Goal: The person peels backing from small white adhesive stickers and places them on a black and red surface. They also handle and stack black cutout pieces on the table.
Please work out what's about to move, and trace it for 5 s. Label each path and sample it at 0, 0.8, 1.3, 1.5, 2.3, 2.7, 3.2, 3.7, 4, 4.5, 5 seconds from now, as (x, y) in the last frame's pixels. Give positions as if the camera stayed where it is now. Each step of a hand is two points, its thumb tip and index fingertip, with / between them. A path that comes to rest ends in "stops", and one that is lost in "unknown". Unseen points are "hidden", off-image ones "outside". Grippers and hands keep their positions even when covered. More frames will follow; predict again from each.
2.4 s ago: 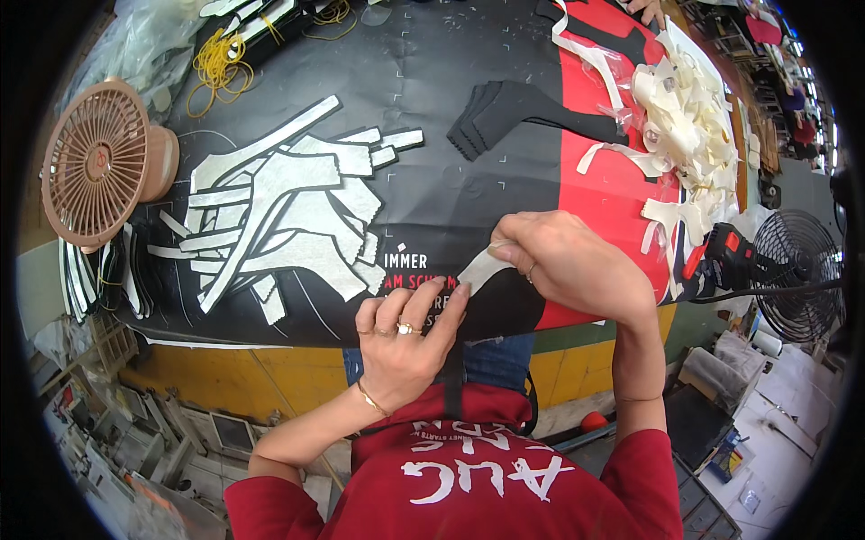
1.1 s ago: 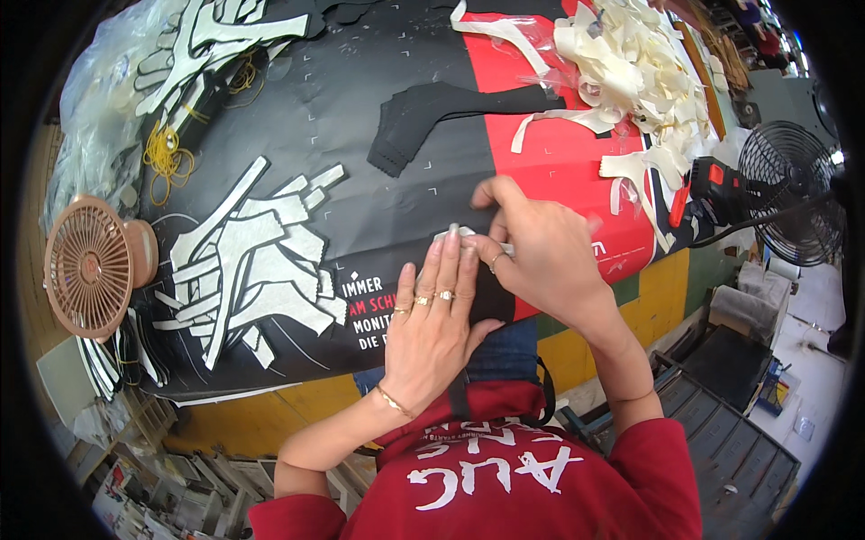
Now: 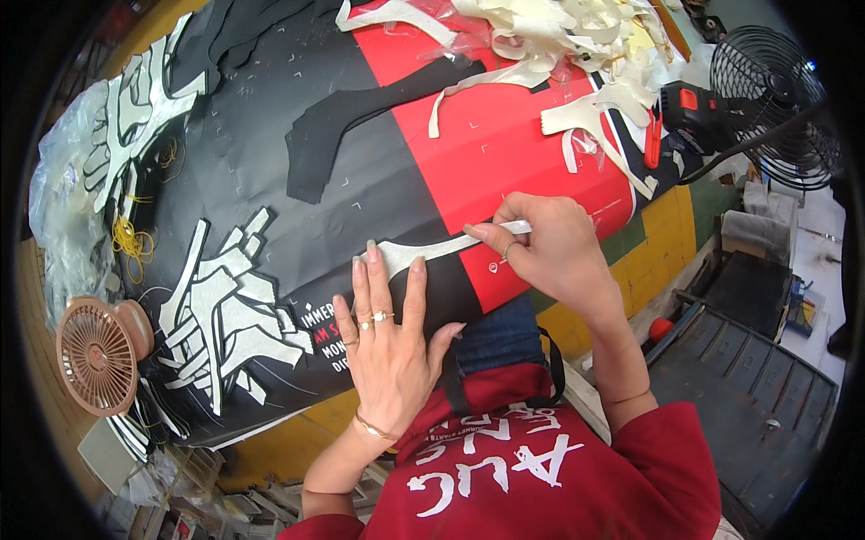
white curved sticker: (404, 254) (396, 257) (395, 260) (393, 260) (410, 256) (436, 289) (296, 289) (181, 285) stops
black curved cutout piece: (409, 243) (409, 243) (409, 243) (409, 243) (411, 248) (439, 287) (302, 286) (180, 281) stops
black curved cutout piece: (328, 119) (328, 119) (328, 119) (328, 119) (328, 119) (328, 119) (328, 119) (324, 126) (326, 126) (500, 305) (402, 247)
left hand: (452, 326)/(411, 259) (502, 309)/(462, 242) (500, 312)/(459, 245) (502, 312)/(458, 246) (457, 281)/(418, 231) (426, 306)/(412, 290) (213, 247)/(190, 231) (321, 210)/(289, 172) (324, 209)/(288, 169) (308, 223)/(267, 172) (422, 306)/(402, 260)
right hand: (477, 229)/(506, 227) (514, 238)/(531, 237) (515, 215)/(530, 216) (513, 215)/(527, 216) (564, 205)/(579, 190) (550, 196)/(561, 181) (517, 198)/(526, 181) (333, 128)/(345, 98) (335, 113)/(343, 89) (521, 276)/(513, 231) (520, 133)/(549, 111)

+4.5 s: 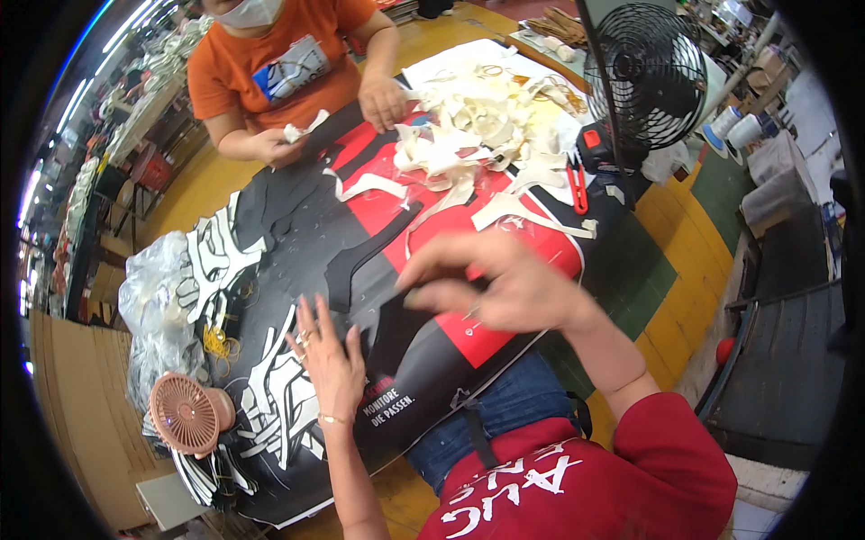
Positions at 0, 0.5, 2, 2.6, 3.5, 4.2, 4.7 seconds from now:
black curved cutout piece: (401, 315) (409, 338) (432, 336) stops
cream curved sticker stack with backing: (503, 207) (492, 216) (499, 223) (503, 220) (500, 223) (457, 210) (456, 203)
white curved sticker: hidden hidden hidden hidden hidden (711, 191) (479, 342)
left hand: (349, 330)/(316, 298) (438, 377)/(415, 346) (484, 257)/(481, 247) (485, 260)/(483, 248) (482, 248)/(479, 245) (430, 237)/(425, 236) (494, 346)/(484, 314)
right hand: (423, 306)/(414, 287) (471, 236)/(485, 212) (503, 255)/(500, 248) (500, 256)/(499, 248) (500, 244)/(501, 241) (722, 241)/(714, 208) (497, 356)/(488, 341)

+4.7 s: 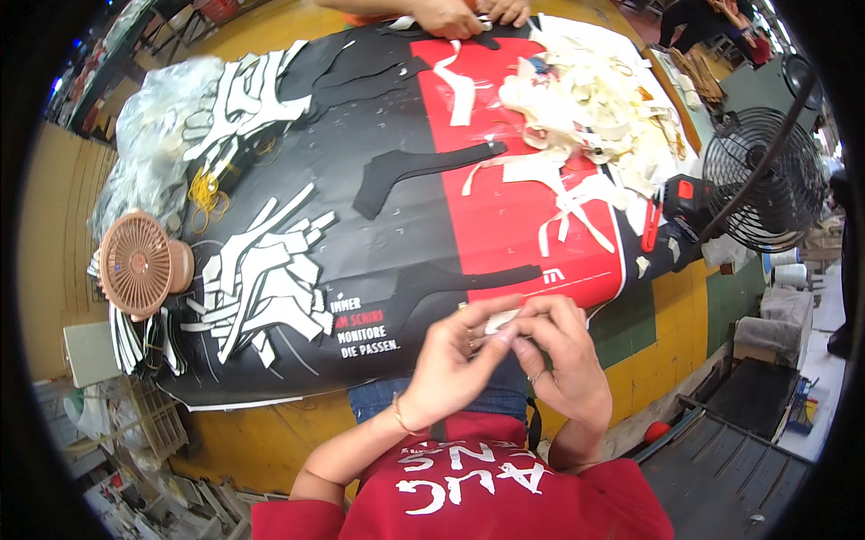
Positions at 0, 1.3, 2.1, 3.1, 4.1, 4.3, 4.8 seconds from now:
white curved sticker: (501, 321) (429, 296) (435, 282) (411, 295) (395, 295) (388, 296) (388, 293)
left hand: (518, 335)/(519, 296) (412, 352)/(404, 330) (420, 351)/(406, 317) (433, 356)/(400, 286) (449, 365)/(419, 295) (478, 367)/(441, 293) unknown
right hand: (511, 344)/(511, 325) (413, 292)/(429, 283) (437, 280)/(438, 242) (462, 289)/(470, 255) (472, 285)/(485, 259) (472, 283)/(485, 257) (493, 296)/(510, 279)

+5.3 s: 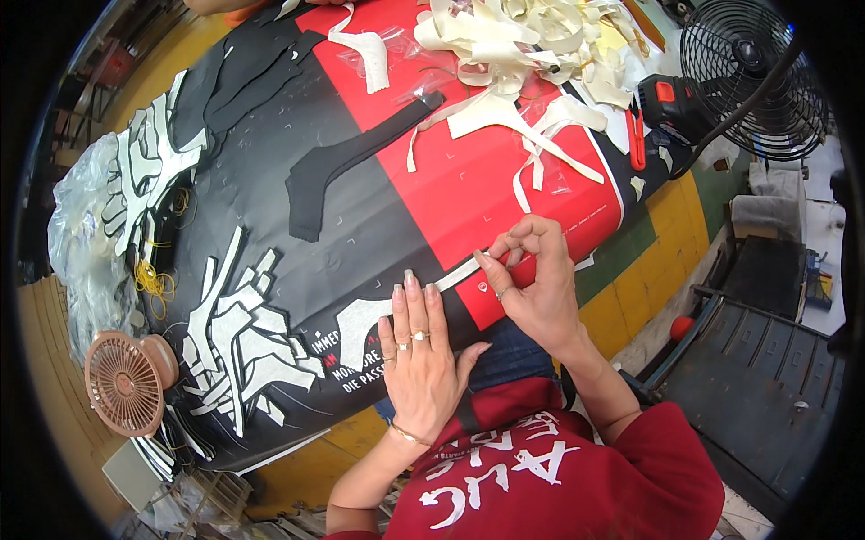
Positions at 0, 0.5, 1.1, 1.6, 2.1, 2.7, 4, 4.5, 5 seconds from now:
black curved cutout piece: (365, 301) (365, 301) (436, 341) (308, 336) (206, 323) stops
black curved cutout piece: (315, 169) (315, 169) (315, 169) (315, 169) (308, 176) (371, 304) (365, 293) stops
cream curved sticker stack with backing: (489, 111) (489, 111) (489, 111) (489, 111) (489, 111) (489, 111) (542, 188) (554, 186) (546, 196)
white curved sticker: (364, 315) (364, 310) hidden hidden (208, 326) stops
left hand: (481, 345)/(425, 286) (483, 341)/(427, 283) (421, 342)/(412, 333) (271, 253)/(253, 228) (314, 251)/(291, 217) (268, 280)/(242, 244) (501, 246)/(504, 236) (511, 252)/(513, 230) (515, 250)/(516, 230)
right hand: (484, 259)/(508, 230) (514, 263)/(498, 237) (518, 278)/(512, 262) (476, 240)/(477, 209) (319, 172)/(326, 150) (386, 282)/(384, 245) (563, 173)/(577, 154) (535, 245)/(540, 232) (542, 241)/(543, 229)

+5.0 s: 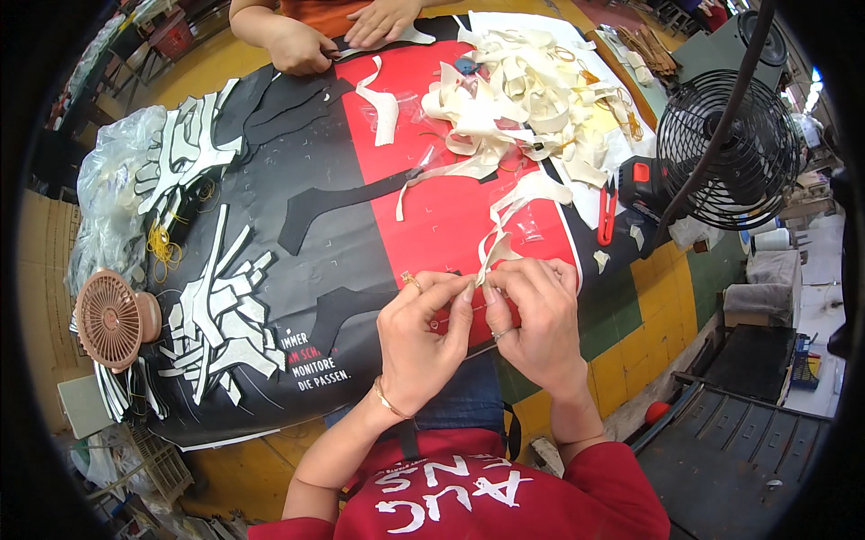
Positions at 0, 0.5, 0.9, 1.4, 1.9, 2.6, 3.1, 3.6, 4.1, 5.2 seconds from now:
cream curved sticker stack with backing: (496, 251) (482, 254) (449, 145) (473, 158) (435, 160) stops
white curved sticker: hidden (493, 274) (626, 237) (663, 233) (708, 229) (437, 333) (464, 347) (437, 383) (351, 324) (342, 324)
left hand: (467, 295)/(470, 278) (441, 268)/(442, 256) (401, 161)/(403, 168) (459, 192)/(466, 153) (506, 211)/(492, 167) (438, 371)/(421, 317) (451, 365)/(462, 349) (432, 395)/(418, 371) (353, 373)/(337, 353) (360, 378)/(337, 349)
right hand: (491, 291)/(494, 280) (514, 292)/(507, 285) (708, 341)/(708, 327) (547, 194)/(560, 195) (694, 241)/(693, 234) (481, 333)/(465, 315) (515, 349)/(515, 312) (438, 389)/(429, 361) (350, 314)/(361, 306) (339, 310)/(350, 302)

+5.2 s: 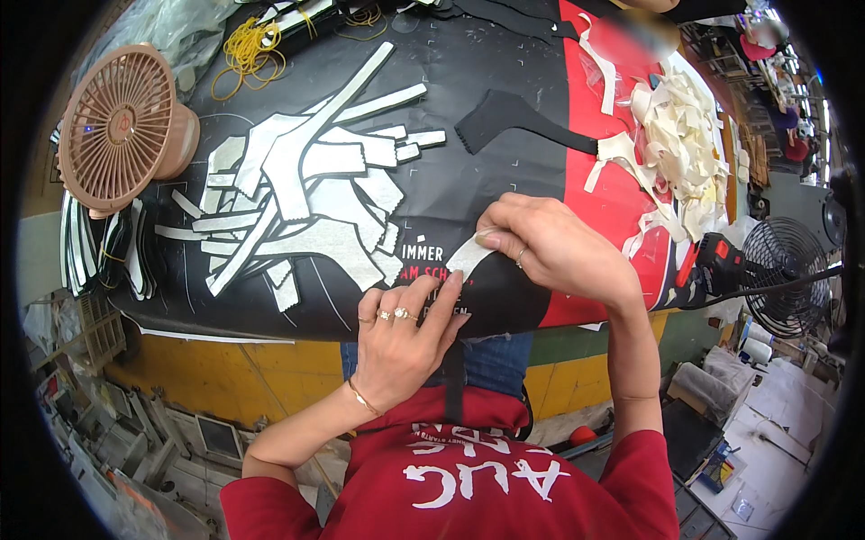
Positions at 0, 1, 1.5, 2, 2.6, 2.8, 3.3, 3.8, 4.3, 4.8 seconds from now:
black curved cutout piece: (464, 232) (464, 232) (464, 232) (464, 232) (464, 232) (464, 232) (464, 232) (464, 232) (519, 243) hidden
white curved sticker: (472, 252) (488, 234) (486, 224) (495, 233) (485, 228) (475, 226) (475, 226) (478, 227) (517, 247) hidden
left hand: (450, 316)/(455, 278) (448, 314)/(450, 273) (494, 316)/(495, 247) (497, 312)/(491, 233) (505, 309)/(504, 238) (538, 324)/(541, 249) unknown
right hand: (488, 238)/(494, 233) (508, 226)/(517, 181) (507, 224)/(517, 183) (564, 246)/(579, 223) (553, 248)/(573, 230) (559, 249)/(580, 225) (584, 253)/(608, 238) (585, 249)/(611, 247) (612, 260)/(625, 247) (605, 247)/(614, 235)

